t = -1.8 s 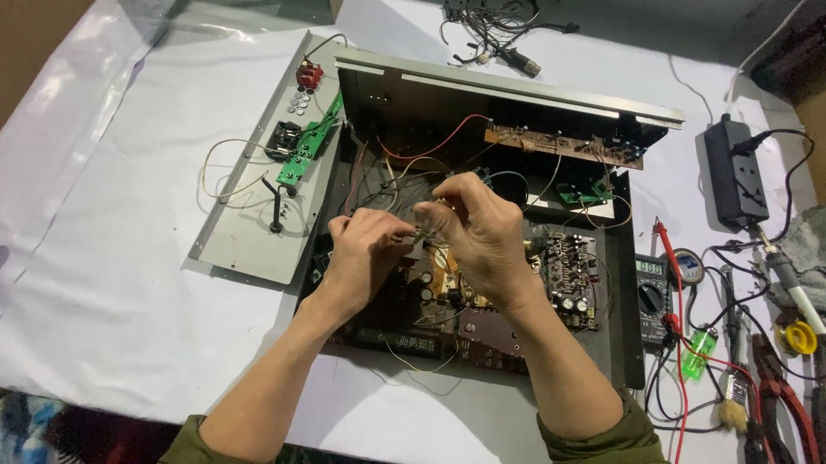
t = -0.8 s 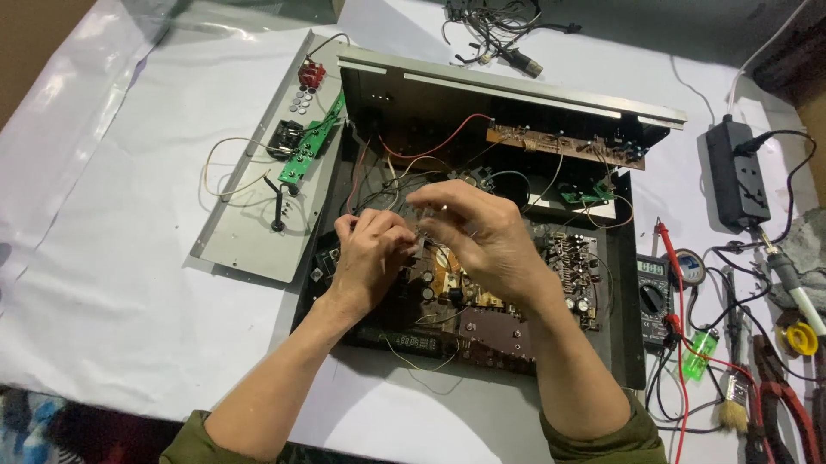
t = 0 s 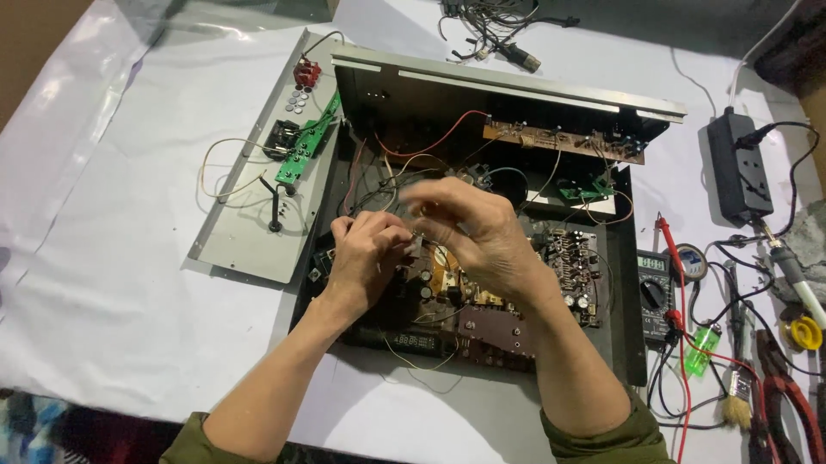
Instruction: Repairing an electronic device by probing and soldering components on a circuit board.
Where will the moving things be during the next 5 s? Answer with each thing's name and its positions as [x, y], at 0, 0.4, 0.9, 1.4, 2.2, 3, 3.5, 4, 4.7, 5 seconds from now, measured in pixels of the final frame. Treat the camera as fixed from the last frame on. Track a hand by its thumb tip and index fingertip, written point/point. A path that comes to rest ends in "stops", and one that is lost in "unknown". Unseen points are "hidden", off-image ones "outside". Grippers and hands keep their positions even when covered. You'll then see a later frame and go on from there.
left hand: [411, 246]/[409, 244] [65, 227]/outside [39, 256]/[8, 267] [300, 228]/[279, 190] [414, 261]/[410, 237] [420, 249]/[407, 244] [413, 254]/[410, 243] [416, 245]/[412, 241] [422, 243]/[413, 241] [412, 254]/[405, 229]
right hand: [416, 214]/[405, 203] [419, 226]/[410, 207] [419, 225]/[411, 209] [415, 221]/[405, 210] [416, 221]/[403, 208] [409, 222]/[414, 210] [414, 217]/[410, 206] [406, 224]/[390, 213] [407, 223]/[394, 207] [400, 220]/[405, 204]

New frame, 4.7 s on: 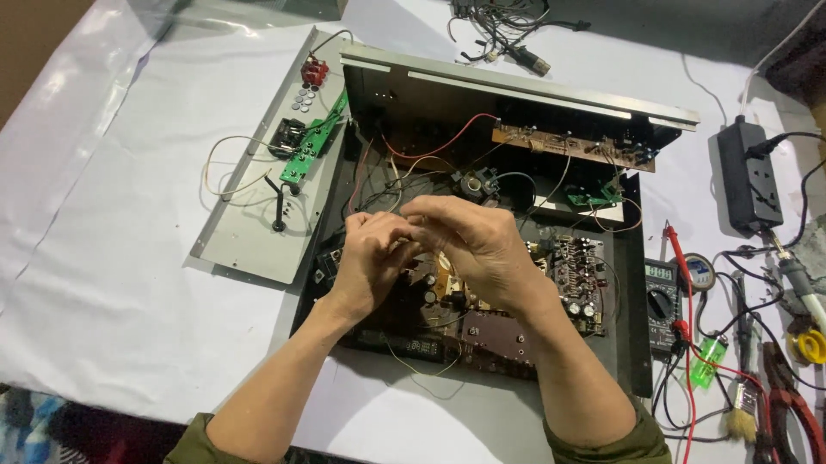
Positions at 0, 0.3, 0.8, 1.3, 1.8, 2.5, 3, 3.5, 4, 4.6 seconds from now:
small screwdriver with brass-capped handle: [429, 223] [429, 222] [418, 231] [503, 245] [510, 262] [498, 307] [491, 316] [487, 315] [487, 315] [489, 331]
left hand: [427, 247]/[418, 245] [417, 258]/[410, 233] [415, 262]/[410, 242] [415, 262]/[418, 240] [427, 260]/[427, 251] [459, 307]/[452, 292] [452, 296]/[446, 285] stops
right hand: [414, 228]/[401, 211] [407, 225]/[412, 209] [413, 225]/[396, 220] [483, 249]/[469, 241] [499, 263]/[485, 258] [494, 306]/[481, 312] [481, 319]/[466, 320] [476, 320]/[464, 321] [477, 318]/[464, 320] [483, 335]/[466, 334]

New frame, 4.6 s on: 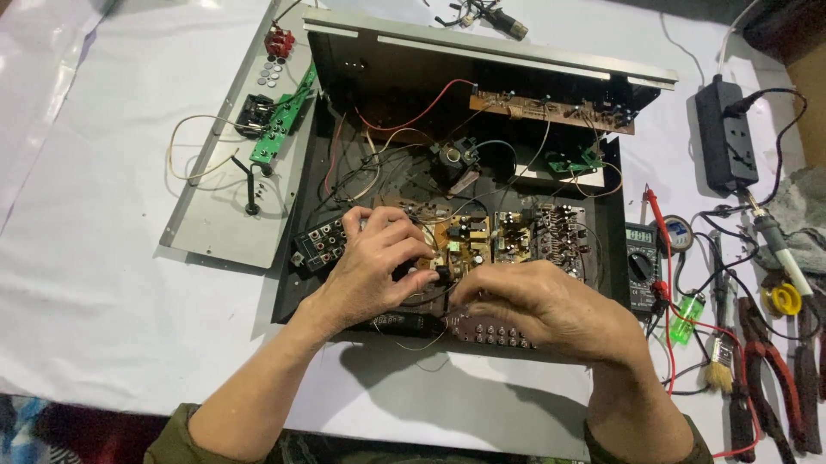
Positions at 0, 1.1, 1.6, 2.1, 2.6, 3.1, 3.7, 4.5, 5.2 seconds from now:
small screwdriver with brass-capped handle: [472, 302] hidden [467, 289] [473, 287] [476, 283] [479, 279] [473, 294] [475, 288] [477, 284]
left hand: [433, 269]/[428, 260] [463, 305]/[448, 300] [467, 307]/[454, 299] [442, 288]/[438, 261] [464, 307]/[447, 299] [450, 287]/[447, 264] [430, 250]/[423, 233] [438, 290]/[437, 282] [407, 243]/[413, 232]
right hand: [466, 305]/[450, 306] [472, 294]/[445, 285] [457, 298]/[450, 291] [471, 297]/[459, 287] [454, 302]/[449, 301] [470, 287]/[449, 276] [457, 302]/[455, 297] [452, 298]/[439, 283] [454, 296]/[464, 289]

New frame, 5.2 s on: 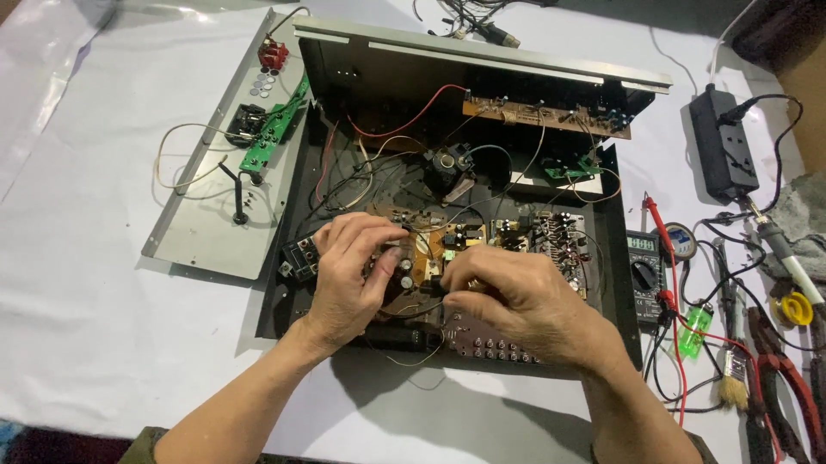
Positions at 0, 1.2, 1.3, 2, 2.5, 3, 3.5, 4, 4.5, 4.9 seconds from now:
small screwdriver with brass-capped handle: [470, 287] [471, 296] [470, 289] [470, 288] [463, 292] [467, 277] [466, 280] [462, 284] [448, 291] [453, 285]
right hand: [445, 301]/[456, 294] [468, 307]/[438, 288] [457, 304]/[443, 289] [463, 296]/[438, 274] [453, 304]/[433, 289] [450, 291]/[458, 289] [448, 299]/[455, 288] [443, 306]/[454, 293] [426, 314]/[415, 291] [441, 309]/[423, 288]

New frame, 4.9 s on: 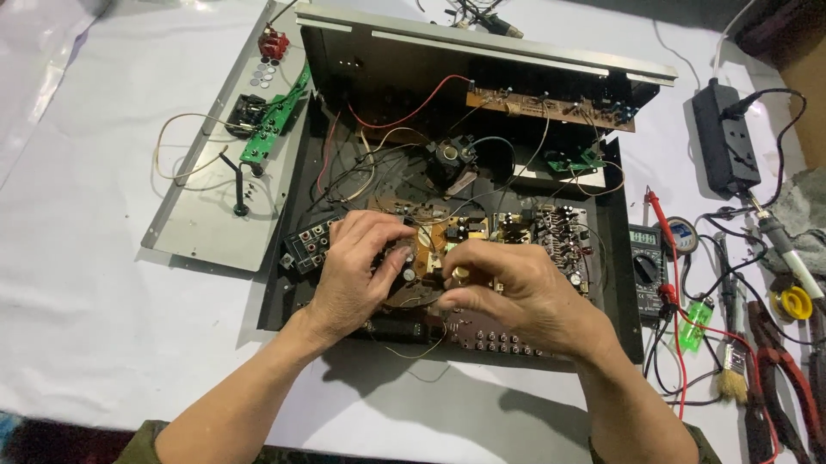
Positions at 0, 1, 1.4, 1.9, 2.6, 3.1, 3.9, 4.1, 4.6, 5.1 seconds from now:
small screwdriver with brass-capped handle: [458, 277] [498, 289] [494, 295] [491, 298] [489, 301] [487, 298] [484, 312] [480, 311] [489, 303] [488, 301]
left hand: [408, 245]/[414, 232] [436, 283]/[432, 265] stops
right hand: [446, 301]/[428, 279] [508, 288]/[493, 281] [500, 292]/[488, 289] [495, 295]/[480, 296] [496, 306]/[476, 289] [482, 301]/[482, 290] [502, 322]/[457, 304] [477, 320]/[448, 287] [492, 312]/[459, 282] [503, 307]/[455, 282]

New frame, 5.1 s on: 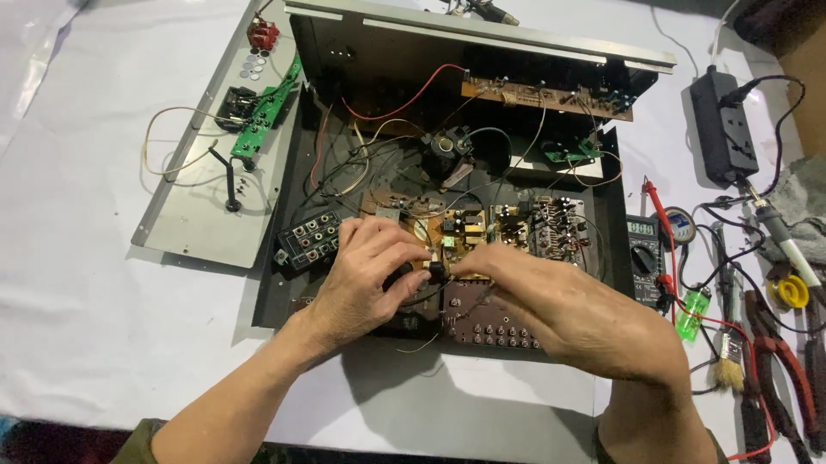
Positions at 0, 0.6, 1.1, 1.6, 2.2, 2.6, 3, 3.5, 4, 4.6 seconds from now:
small screwdriver with brass-capped handle: [484, 295] [480, 298] [483, 294] [476, 297] [487, 291] [489, 286] [506, 300] [537, 312] [524, 305] [498, 274]
left hand: [428, 275]/[425, 255] [421, 272]/[421, 244] [424, 285]/[421, 242] [419, 285]/[420, 243] [422, 286]/[422, 245] [443, 324]/[457, 309] [468, 311]/[463, 317] [459, 314]/[457, 307] [415, 345]/[448, 321] [404, 339]/[453, 313]
right hand: [500, 301]/[451, 276] [483, 307]/[449, 274] [488, 310]/[458, 275] [465, 289]/[486, 292] [486, 295]/[477, 284] [470, 293]/[507, 293] [493, 313]/[480, 298] [514, 323]/[511, 308] [497, 309]/[507, 300] [485, 288]/[494, 283]

